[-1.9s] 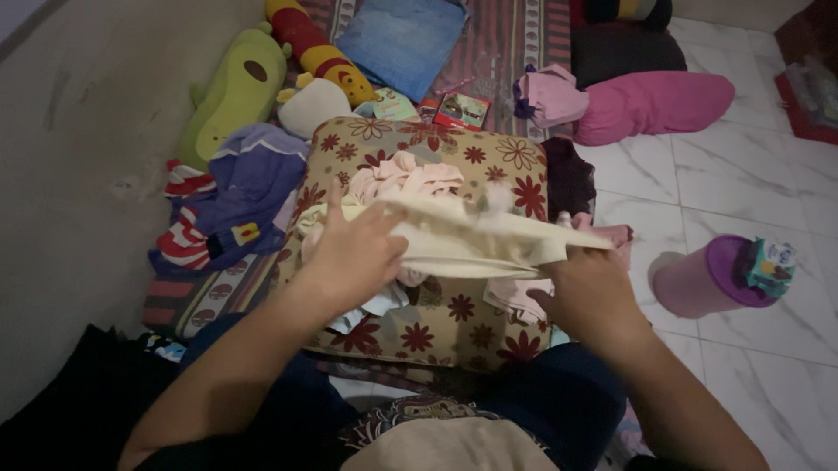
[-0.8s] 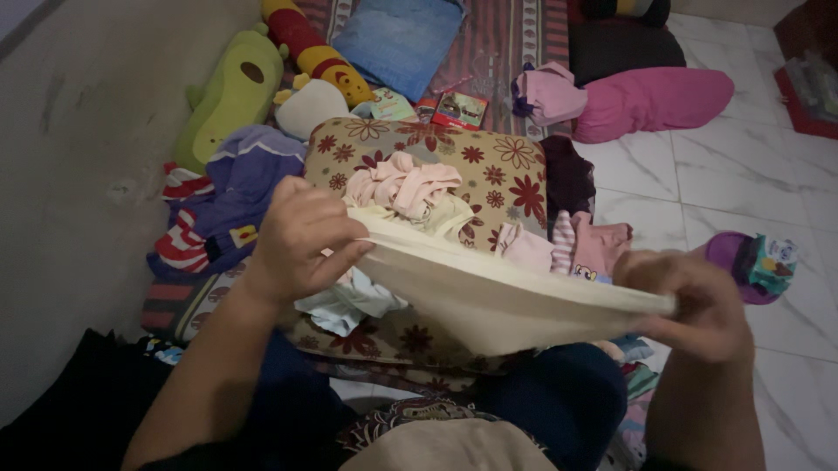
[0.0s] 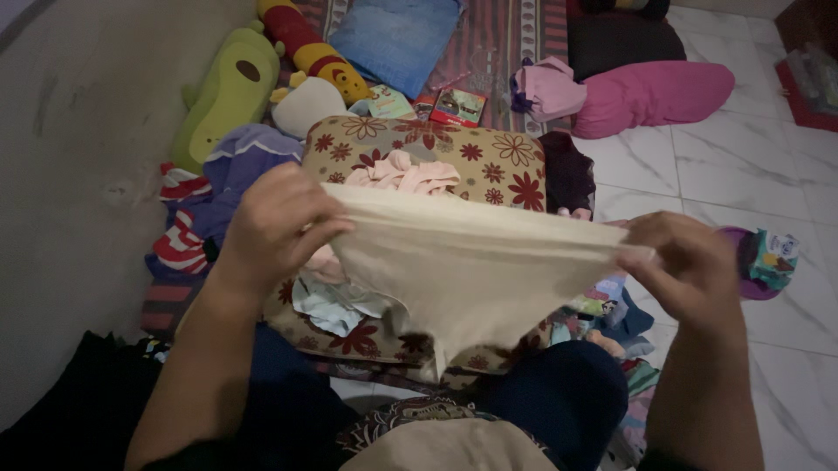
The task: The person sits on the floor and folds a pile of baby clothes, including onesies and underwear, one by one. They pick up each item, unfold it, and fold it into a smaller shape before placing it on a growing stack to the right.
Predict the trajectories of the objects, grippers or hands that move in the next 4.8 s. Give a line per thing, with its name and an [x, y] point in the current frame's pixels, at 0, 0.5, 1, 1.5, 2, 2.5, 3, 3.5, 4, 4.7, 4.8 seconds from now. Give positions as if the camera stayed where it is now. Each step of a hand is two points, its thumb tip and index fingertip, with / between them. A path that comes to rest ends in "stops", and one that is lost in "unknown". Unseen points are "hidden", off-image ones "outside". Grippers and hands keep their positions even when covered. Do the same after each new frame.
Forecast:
cream undershirt: [474, 268] [488, 213] [479, 275] [507, 236] [480, 274] [472, 268] [467, 266] [505, 241] [506, 221] [498, 217] [498, 222]
left hand: [356, 229]/[339, 215] [342, 188]/[348, 159] [374, 229]/[373, 219] [374, 259]/[380, 254] [398, 241]/[402, 234] [429, 312]/[426, 287] [404, 276]/[394, 273] [413, 203]/[408, 183] [412, 210]/[420, 183] [405, 189]/[406, 167] [402, 189]/[402, 163]
right hand: [627, 263]/[632, 264] [645, 228]/[666, 205] [611, 261]/[614, 250] [667, 318]/[662, 311] [572, 273]/[573, 268] [514, 319]/[523, 290] [532, 294]/[538, 294] [608, 232]/[609, 225] [623, 227]/[628, 214] [597, 231]/[602, 220] [601, 234]/[604, 226]

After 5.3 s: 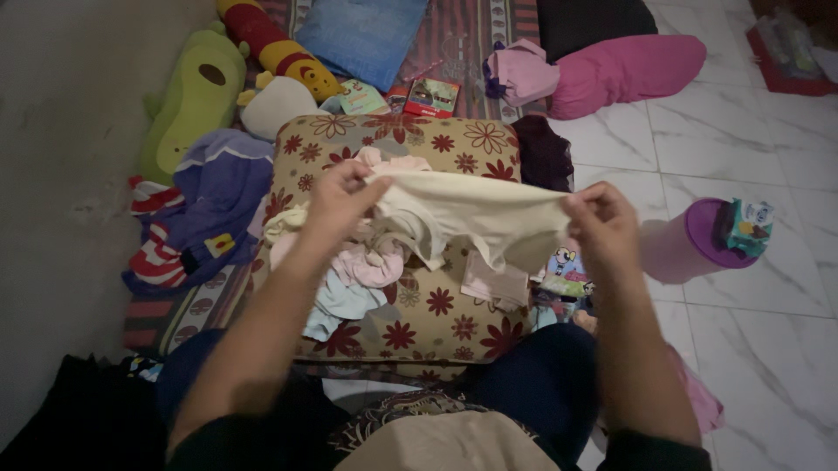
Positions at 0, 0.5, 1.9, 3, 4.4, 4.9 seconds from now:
cream undershirt: [474, 216] [468, 238] [514, 275] [496, 253] [482, 246] [482, 246]
pale pink undershirt: [373, 264] [373, 264] [373, 264] [373, 264] [397, 211] [337, 281]
peach garment: [296, 254] [296, 254] [296, 254] [296, 254] [328, 236] [291, 242]
pale yellow garment: [285, 222] [285, 222] [285, 222] [285, 222] [293, 202] [273, 211]
left hand: [388, 185]/[384, 185] [479, 237]/[474, 218] [497, 274]/[489, 227] [477, 270]/[493, 230] [342, 244]/[302, 205] [366, 257]/[360, 237]
right hand: [564, 201]/[572, 203] [484, 243]/[485, 217] [539, 240]/[537, 235] [503, 271]/[526, 232] [466, 175]/[458, 177] [401, 243]/[399, 222]

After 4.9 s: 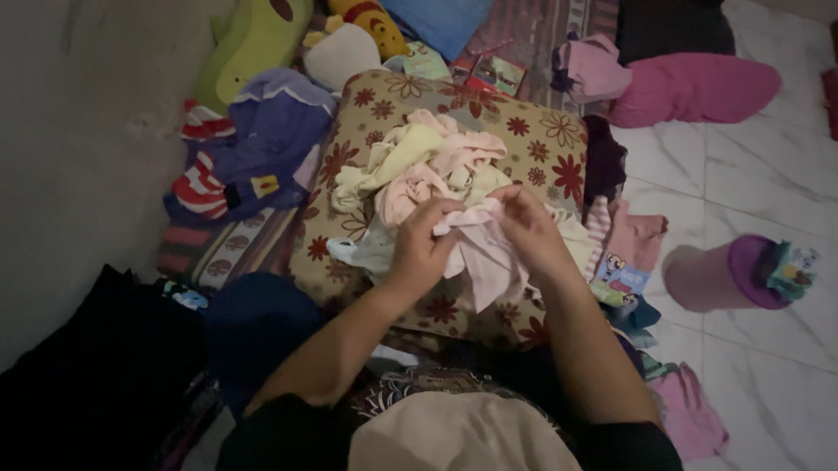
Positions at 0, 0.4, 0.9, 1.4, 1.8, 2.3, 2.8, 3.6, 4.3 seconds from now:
pale pink undershirt: [482, 251] [470, 246] [478, 237] [492, 243] [482, 232] [488, 238] [466, 265] [533, 293] [553, 281]
left hand: [464, 229]/[461, 208] [468, 229]/[461, 222] [487, 244]/[474, 217] [430, 232]/[441, 186] [398, 191]/[420, 188] [399, 182]/[427, 183] [440, 201]/[485, 198] [412, 271]/[418, 246] [412, 281]/[412, 259]
right hand: [493, 221]/[494, 200] [484, 258]/[495, 231] [511, 235]/[506, 232] [593, 224]/[586, 218] [568, 231]/[574, 213] [545, 239]/[522, 226] [504, 281]/[466, 272] [645, 341]/[641, 339] [726, 305]/[705, 310]

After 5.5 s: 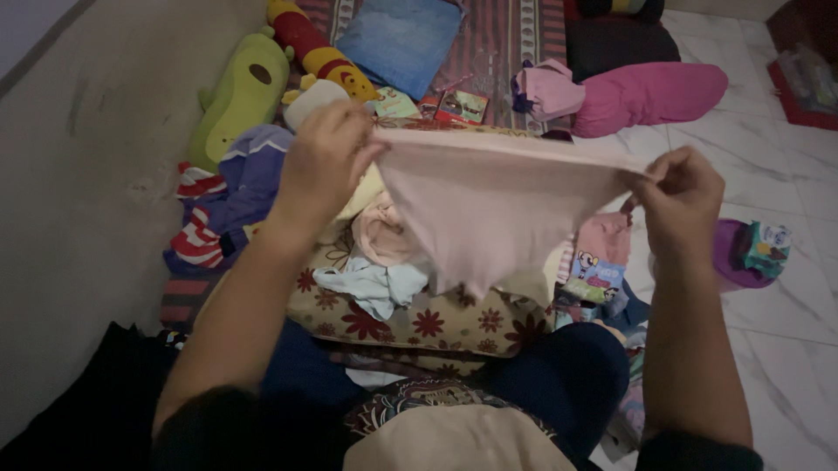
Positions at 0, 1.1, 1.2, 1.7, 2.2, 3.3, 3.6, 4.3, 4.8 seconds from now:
pale pink undershirt: [495, 203] [488, 249] [484, 250] [488, 250] [508, 225] [523, 220] [513, 235] [535, 245] [560, 275]
left hand: [389, 148]/[369, 128] [431, 221]/[419, 194] [431, 236]/[413, 203] [429, 281]/[416, 280] [418, 223]/[420, 205] [417, 197]/[412, 196] [469, 219]/[466, 220] [497, 253]/[515, 246] [521, 298]/[520, 291]
right hand: [635, 178]/[656, 180] [547, 239]/[557, 221] [537, 253]/[552, 235] [540, 279]/[547, 285] [595, 234]/[603, 238] [611, 217]/[614, 224] [542, 223]/[547, 227] [521, 264]/[531, 230] [567, 271]/[562, 263]

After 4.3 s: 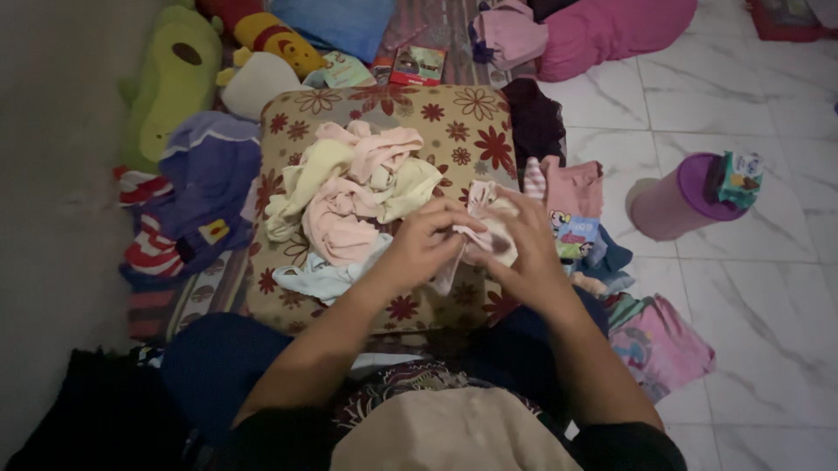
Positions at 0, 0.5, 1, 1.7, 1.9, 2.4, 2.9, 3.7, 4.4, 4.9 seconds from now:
pale pink undershirt: [482, 242] [520, 262] [495, 235] [442, 242] stops
light blue undershirt: [327, 277] [327, 277] [327, 277] [327, 277] [311, 284] [388, 196] [363, 202] [307, 231] [265, 330] [242, 322]
peach garment: [340, 220] [340, 220] [340, 220] [322, 220] [324, 224] [323, 221] [332, 212] [323, 205] stops
left hand: [460, 238]/[478, 228] [493, 278]/[492, 269] [470, 252]/[458, 214] [357, 249]/[333, 224] [333, 250]/[315, 231] [323, 237]/[316, 227] [363, 231]/[356, 210] [356, 244]/[353, 231] [388, 243]/[374, 238] [359, 224]/[349, 209]
right hand: [485, 247]/[492, 210] [536, 247]/[530, 238] [503, 206]/[510, 189] [401, 270]/[396, 227] [389, 267]/[372, 247] [466, 172]/[457, 160] [449, 177]/[451, 166] [460, 189]/[455, 179] [453, 221]/[455, 206] [460, 215]/[463, 206]

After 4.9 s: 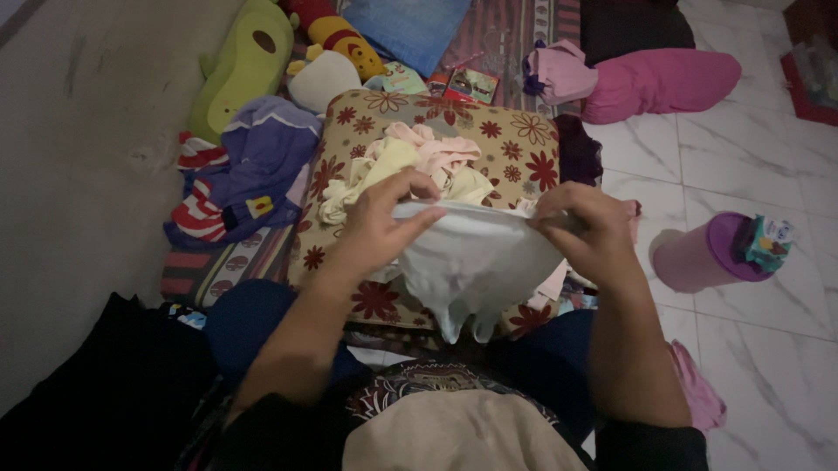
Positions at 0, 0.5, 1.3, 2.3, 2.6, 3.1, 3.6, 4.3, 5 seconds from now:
light blue undershirt: [471, 262] [467, 261] [478, 293] [461, 265] [498, 234] [463, 221] [502, 209] [508, 227] [554, 231]
left hand: [441, 215]/[433, 200] [439, 212]/[438, 206] [401, 226]/[417, 199] [449, 231]/[463, 216] [438, 225]/[443, 187] [391, 210]/[386, 191] [405, 213]/[409, 212] [427, 207]/[436, 165] [407, 209]/[413, 199]
right hand: [536, 223]/[542, 215] [528, 223]/[529, 212] [548, 287]/[537, 256] [502, 272]/[489, 260] [581, 234]/[547, 202] [527, 239]/[527, 215] [560, 215]/[578, 198] [580, 223]/[579, 226] [664, 207]/[683, 196]

